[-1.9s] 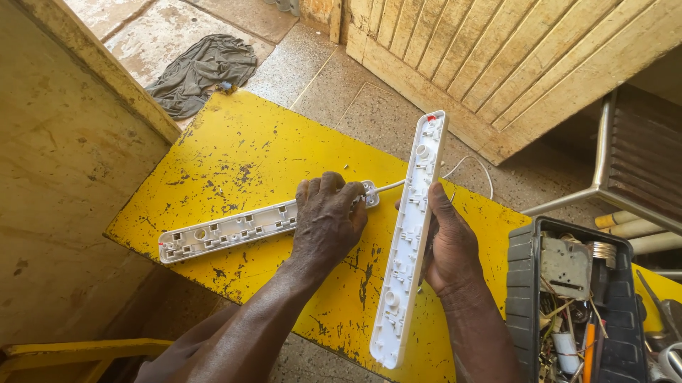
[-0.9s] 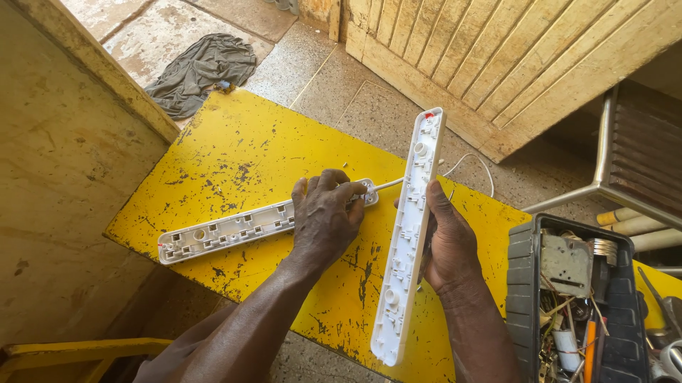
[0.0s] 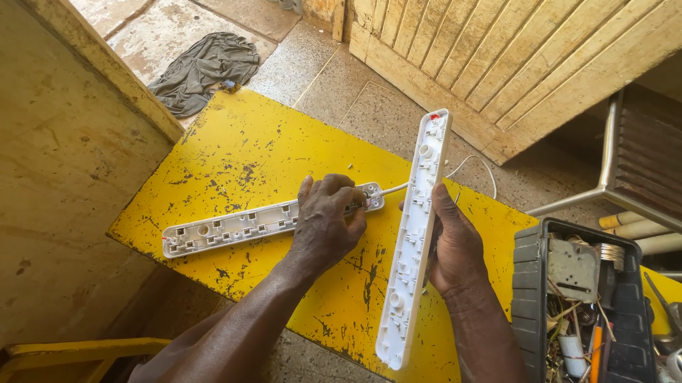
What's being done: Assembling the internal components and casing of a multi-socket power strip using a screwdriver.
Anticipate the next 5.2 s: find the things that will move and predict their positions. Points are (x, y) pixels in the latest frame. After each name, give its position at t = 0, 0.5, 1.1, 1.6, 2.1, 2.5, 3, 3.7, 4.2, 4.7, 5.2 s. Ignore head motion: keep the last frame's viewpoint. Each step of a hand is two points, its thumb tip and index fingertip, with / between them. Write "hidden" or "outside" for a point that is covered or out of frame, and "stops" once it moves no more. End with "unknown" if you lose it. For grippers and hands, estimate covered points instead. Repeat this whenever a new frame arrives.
white power strip socket cover: (413, 239) (414, 239) (415, 239) (454, 273) (443, 268) (436, 268) stops
clear-handled tester screwdriver: (450, 217) (452, 217) (452, 219) (488, 238) (452, 247) (421, 254) (427, 221) (405, 219) stops
left hand: (359, 211)/(365, 204) (360, 212)/(366, 209) (353, 216)/(361, 196) (347, 220)/(357, 185) (350, 217)/(353, 208) (350, 217)/(353, 208) (351, 217)/(350, 217) (353, 218)/(351, 215) (352, 218)/(351, 215) (352, 216)/(352, 213) (351, 215)/(354, 210)
right hand: (435, 185)/(415, 190) (438, 186)/(417, 190) (432, 185)/(421, 194) (446, 222)/(486, 229) (464, 200)/(463, 229) (427, 195)/(393, 202) (419, 211)/(397, 190) (380, 217)/(390, 206) (377, 212)/(386, 205) stops

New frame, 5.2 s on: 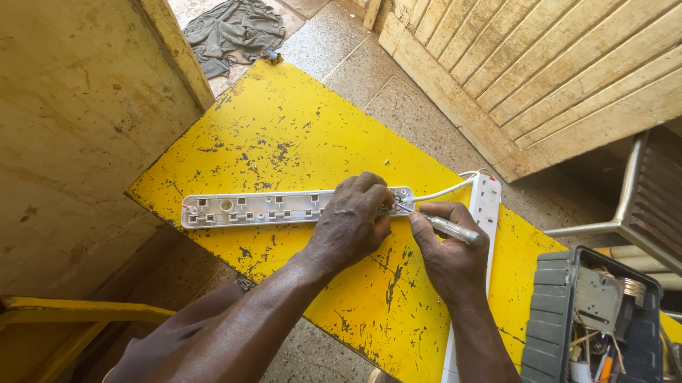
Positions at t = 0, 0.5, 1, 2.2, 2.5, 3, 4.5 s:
left hand: (383, 212)/(388, 207) (381, 215)/(388, 200) (383, 214)/(388, 209) (380, 216)/(391, 188) (381, 216)/(391, 190) (385, 215)/(392, 206) (383, 214)/(392, 210)

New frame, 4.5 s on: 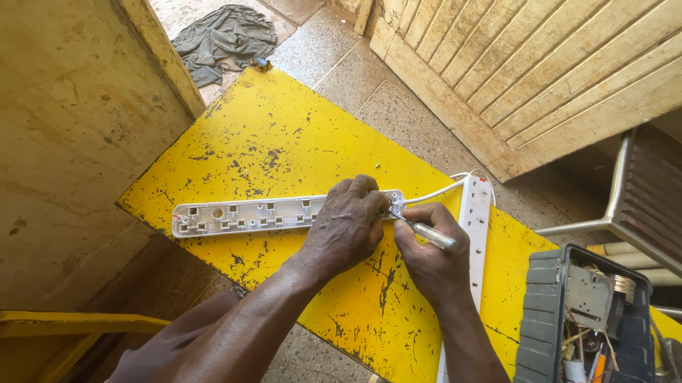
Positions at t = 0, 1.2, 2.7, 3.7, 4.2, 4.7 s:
white power strip socket cover: (462, 281) (462, 281) (453, 276) (291, 218) stops
white power strip base with cord: (288, 214) (288, 214) (291, 220) (291, 220) (299, 223) (307, 227)
clear-handled tester screwdriver: (424, 231) (425, 229) (488, 231) (272, 217) (260, 216) (268, 221)
left hand: (375, 218)/(384, 214) (372, 219)/(384, 191) (432, 260)/(420, 239) (246, 287)/(227, 277) unknown
right hand: (401, 221)/(405, 212) (404, 222)/(406, 212) (460, 223)/(510, 207) (284, 236)/(260, 189) (262, 246)/(230, 206) (272, 242)/(239, 209)

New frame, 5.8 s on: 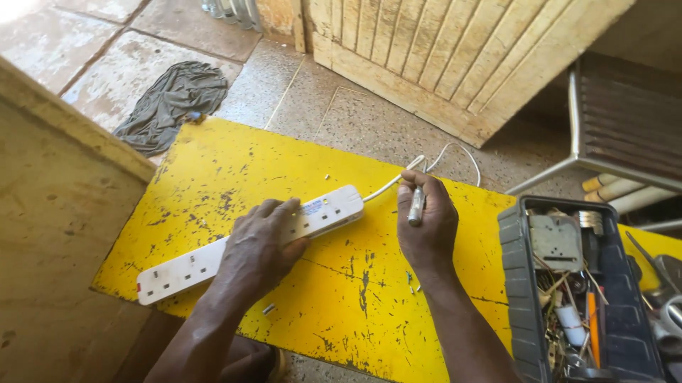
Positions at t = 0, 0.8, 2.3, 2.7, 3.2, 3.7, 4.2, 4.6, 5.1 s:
white power strip socket cover: (254, 246) (256, 239) (260, 241) (270, 236) (327, 212) (336, 213) (340, 213) (333, 223) (328, 249)
white power strip base with cord: (256, 252) (256, 245) (265, 247) (276, 240) (335, 199) (344, 197) (343, 215) (342, 231) (344, 263)
clear-handled tester screwdriver: (418, 200) (393, 200) (400, 207) (392, 221) (447, 212) (449, 207) (474, 209) (476, 210) (471, 206)
left hand: (303, 244)/(298, 203) (304, 236)/(300, 197) (311, 238)/(306, 199) (317, 234)/(316, 200) (305, 233)/(285, 220) (304, 233)/(277, 222) (317, 235)/(332, 196) (310, 248)/(326, 217) (314, 271)/(323, 265)
right hand: (407, 185)/(406, 172) (378, 189)/(374, 175) (381, 183)/(386, 182) (367, 195)/(376, 196) (424, 179)/(415, 169) (430, 174)/(416, 155) (439, 170)/(439, 175) (468, 172)/(433, 169) (443, 177)/(431, 168)

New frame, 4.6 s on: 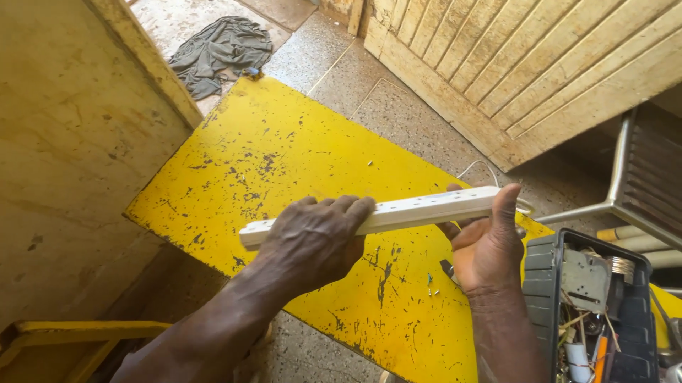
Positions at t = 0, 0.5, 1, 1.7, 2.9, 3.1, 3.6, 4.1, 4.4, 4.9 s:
white power strip socket cover: (373, 214) (360, 237) (352, 248) (359, 237) (363, 238) (364, 240) (360, 243) (361, 245) (361, 243) (361, 252)
white power strip base with cord: (373, 223) (364, 254) (357, 264) (364, 253) (368, 254) (369, 257) (367, 259) (367, 259) (367, 258) (365, 266)
clear-handled tester screwdriver: (517, 231) (506, 227) (481, 217) (501, 246) (458, 266) (449, 252) (432, 244) (449, 234) (465, 233) (453, 230)
left hand: (349, 232)/(367, 206) (353, 254)/(356, 251) (375, 252)/(370, 252) (385, 241)/(380, 242) (388, 248)/(386, 249) (391, 249)/(385, 250) (391, 248)/(382, 249) (391, 248)/(383, 247) (390, 248)/(385, 248) (395, 250)/(387, 246)
right hand: (522, 193)/(479, 183) (486, 193)/(472, 182) (451, 184)/(448, 186) (473, 240)/(464, 244) (437, 264)/(440, 271) (425, 244)/(427, 244) (409, 242)/(412, 237) (428, 236)/(428, 233) (457, 232)/(456, 216) (458, 236)/(477, 207)

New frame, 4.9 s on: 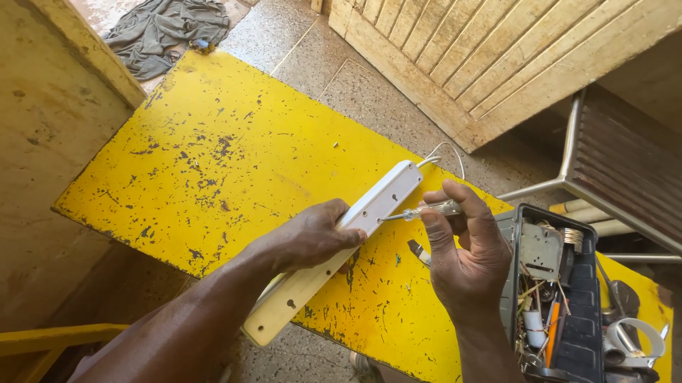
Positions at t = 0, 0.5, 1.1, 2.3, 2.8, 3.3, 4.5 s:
clear-handled tester screwdriver: (422, 212) (420, 212) (420, 215) (437, 215) (423, 218) (415, 219) (415, 208)
right hand: (427, 217)/(445, 188) (422, 216)/(439, 189) (414, 220)/(429, 198) (443, 220)/(453, 189) (425, 223)/(427, 195) (423, 226)/(414, 204) (398, 209)/(416, 187)

